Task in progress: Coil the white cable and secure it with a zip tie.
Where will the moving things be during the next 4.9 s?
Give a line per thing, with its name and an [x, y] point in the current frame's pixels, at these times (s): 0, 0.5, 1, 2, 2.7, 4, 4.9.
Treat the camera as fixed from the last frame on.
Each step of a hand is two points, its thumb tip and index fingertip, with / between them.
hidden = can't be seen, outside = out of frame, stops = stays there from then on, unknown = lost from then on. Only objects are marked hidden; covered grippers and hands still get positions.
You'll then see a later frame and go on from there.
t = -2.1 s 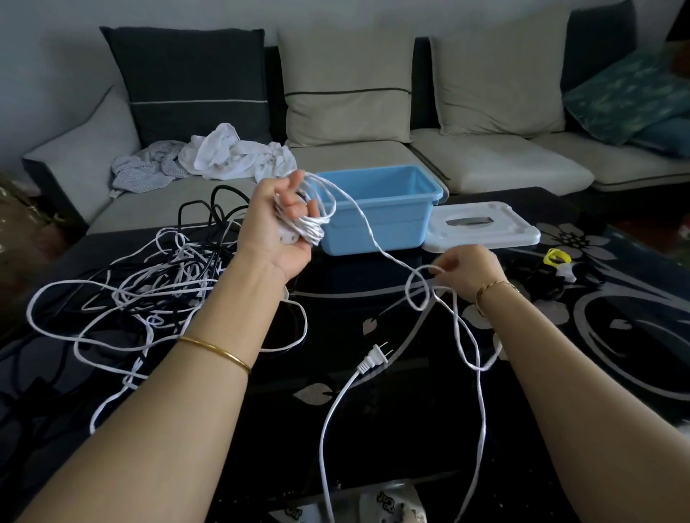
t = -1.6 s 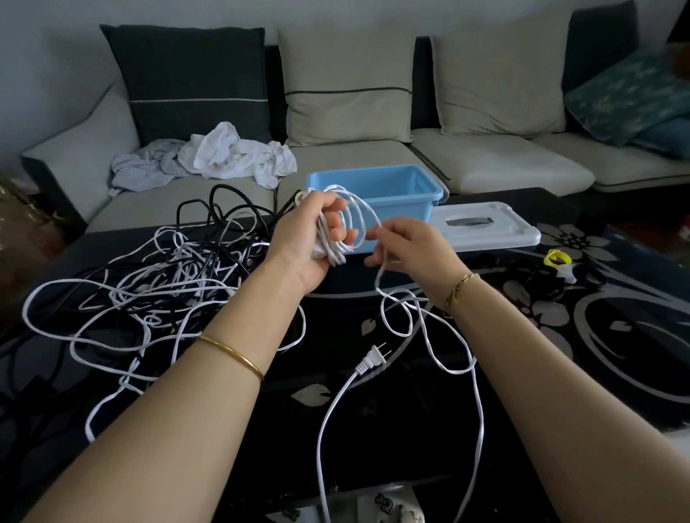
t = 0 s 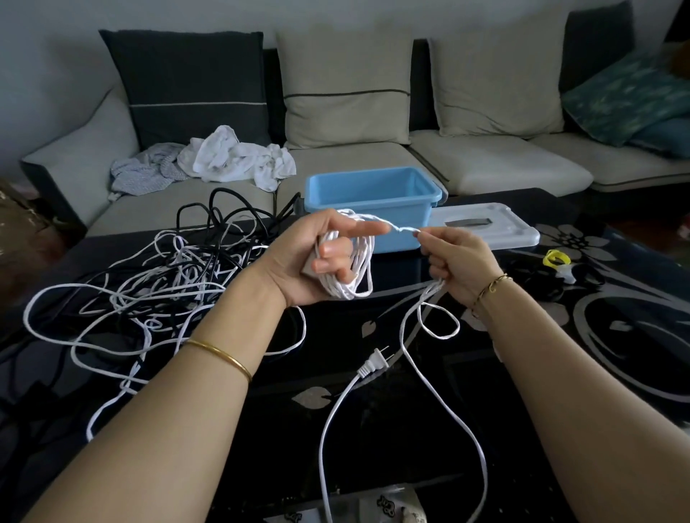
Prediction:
white power cable: [356, 257] [359, 246] [334, 252] [337, 279] [314, 270] [349, 291] [342, 274]
left hand: [356, 233]/[396, 236] [357, 194]/[397, 207] [337, 207]/[355, 248] [352, 231]/[353, 252] [298, 226]/[318, 236] [380, 277]/[385, 294] [364, 239]/[377, 267]
right hand: [417, 234]/[415, 237] [394, 254]/[390, 263] [384, 273]/[367, 281] [378, 274]/[387, 282] [383, 307]/[370, 324] [465, 245]/[448, 241] [380, 246]/[383, 255]

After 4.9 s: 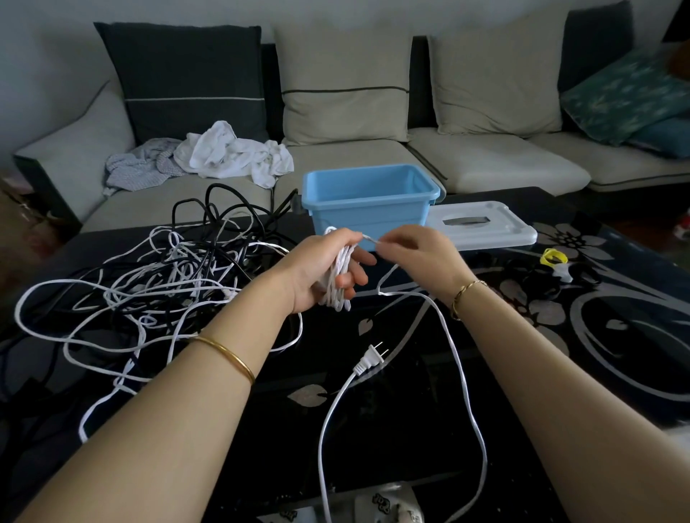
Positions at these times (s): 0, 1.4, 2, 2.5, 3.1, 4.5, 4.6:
white power cable: [339, 272] [296, 244] [360, 289] [368, 262] [324, 249] [328, 240] [329, 243]
left hand: [361, 236]/[374, 265] [280, 197]/[294, 216] [404, 255]/[403, 286] [372, 214]/[414, 233] [305, 206]/[343, 216] [307, 190]/[340, 205] [319, 196]/[341, 213]
right hand: [377, 243]/[380, 253] [348, 270]/[355, 276] [420, 224]/[402, 218] [370, 288]/[374, 296] [361, 289]/[364, 305] [348, 290]/[359, 308] [349, 279]/[367, 295]

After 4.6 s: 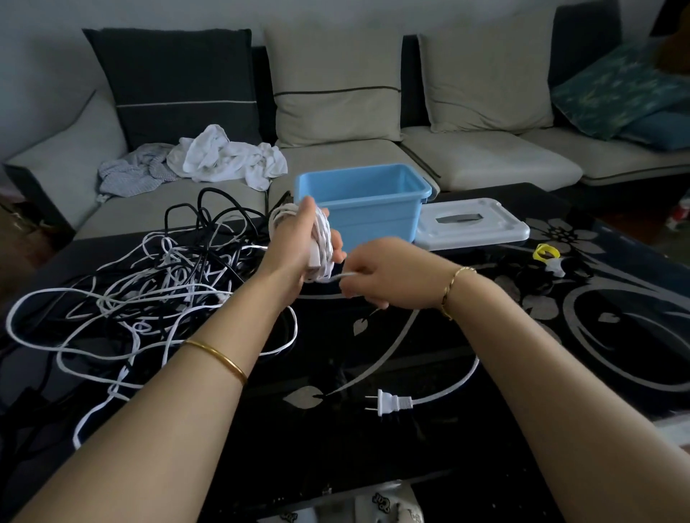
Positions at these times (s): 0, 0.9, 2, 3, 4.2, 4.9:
white power cable: [320, 245] [324, 242] [382, 289] [446, 300] [478, 294] [461, 297]
left hand: [310, 198]/[332, 214] [300, 180]/[353, 202] [377, 204]/[395, 271] [457, 282]/[463, 279] [483, 258]/[476, 265] [462, 262]/[462, 267]
right hand: [341, 280]/[359, 295] [344, 276]/[355, 299] [388, 249]/[399, 248] [455, 268]/[440, 273] [484, 300]/[478, 263] [505, 289]/[501, 264]

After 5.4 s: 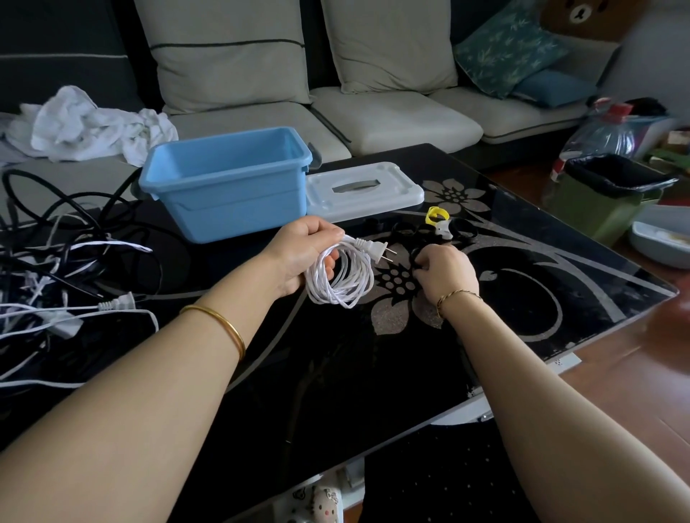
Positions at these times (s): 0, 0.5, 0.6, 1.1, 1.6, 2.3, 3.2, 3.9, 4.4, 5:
white power cable: [342, 273] [304, 275] [282, 280] [243, 297] [243, 296] [246, 289] [240, 280] [242, 277] [242, 279] [241, 286]
black cable tie strap: hidden [327, 216] [300, 269] [254, 265] [252, 242] [258, 239] [258, 233] [275, 217] [272, 220] [256, 226]
left hand: [341, 234]/[340, 239] [300, 233]/[298, 238] [279, 234]/[276, 239] [253, 233]/[247, 240] [260, 229]/[238, 220] [244, 231]/[244, 241] [244, 246]/[244, 241] [243, 241]/[242, 220] [244, 245]/[244, 222] [244, 225]/[247, 227]
right hand: [420, 267]/[417, 260] [343, 222]/[336, 218] [311, 268]/[301, 263] [240, 267]/[241, 253] [262, 260]/[270, 248] [248, 255]/[268, 241] [260, 233]/[270, 235] [273, 211]/[282, 211] [267, 224]/[260, 214] [263, 219]/[256, 210]

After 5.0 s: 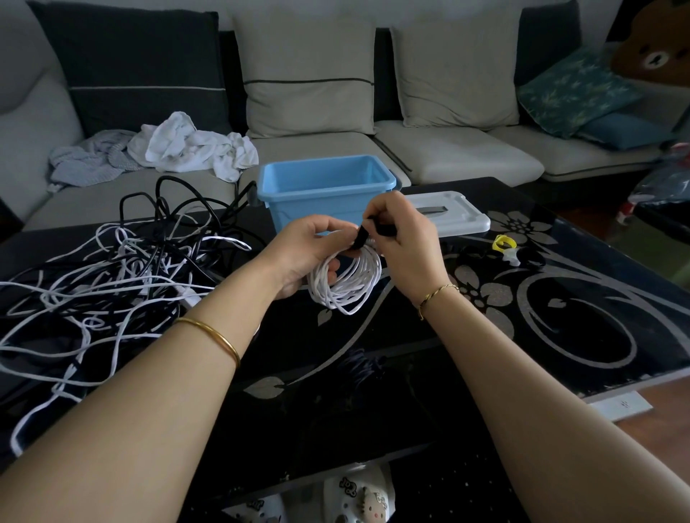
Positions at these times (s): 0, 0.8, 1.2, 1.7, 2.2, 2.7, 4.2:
white power cable: [346, 280] [353, 285] [356, 287] [353, 294] [360, 292] [350, 291] [341, 275]
black cable tie strap: [365, 233] [372, 236] [377, 238] [373, 237] [375, 252] [365, 259] [350, 239]
left hand: [356, 232]/[357, 233] [366, 244]/[367, 240] [369, 247]/[357, 232] [371, 253]/[357, 236] [376, 256]/[358, 238] [365, 253]/[352, 236] [345, 231]/[341, 239]
right hand: [372, 228]/[369, 220] [373, 216]/[371, 215] [370, 222]/[367, 220] [361, 229]/[358, 229] [368, 231]/[381, 211] [359, 237]/[367, 245] [352, 243]/[358, 239]

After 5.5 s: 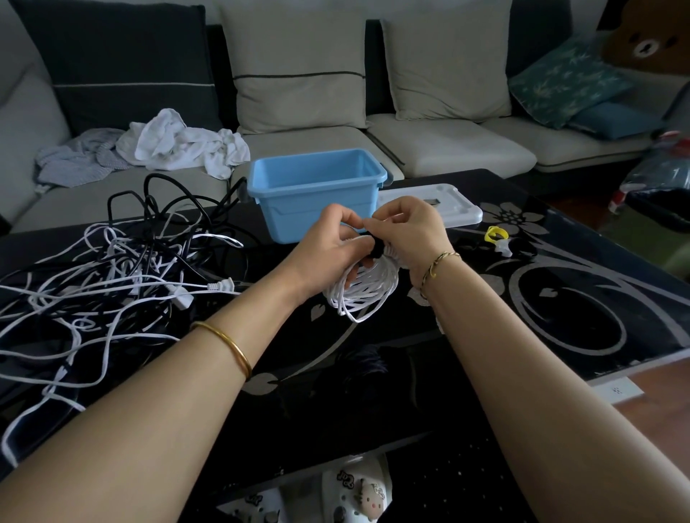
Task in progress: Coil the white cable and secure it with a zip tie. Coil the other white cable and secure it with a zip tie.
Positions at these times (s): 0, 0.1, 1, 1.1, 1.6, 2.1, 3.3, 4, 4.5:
white power cable: [362, 286] [368, 290] [376, 252] [383, 257] [438, 252] [455, 265] stops
black cable tie strap: [375, 245] [382, 249] [360, 229] [366, 236] [425, 237] [453, 246] [449, 252] stops
white power cable: [84, 306] [84, 306] [84, 306] [84, 306] [84, 306] [84, 306] [58, 332] [207, 361] [178, 379]
left hand: [370, 239]/[360, 223] [379, 241]/[370, 222] [376, 245]/[378, 243] [383, 257]/[380, 249] [426, 251]/[401, 239] [439, 258]/[425, 238] [169, 286]/[180, 265] [259, 316]/[246, 317] [183, 319]/[188, 309]
right hand: [360, 221]/[375, 219] [366, 217]/[381, 218] [384, 242]/[389, 257] [391, 249]/[396, 263] [452, 244]/[458, 263] [465, 268]/[472, 273] [246, 306]/[244, 296] [379, 252]/[382, 241] [247, 328]/[236, 324]

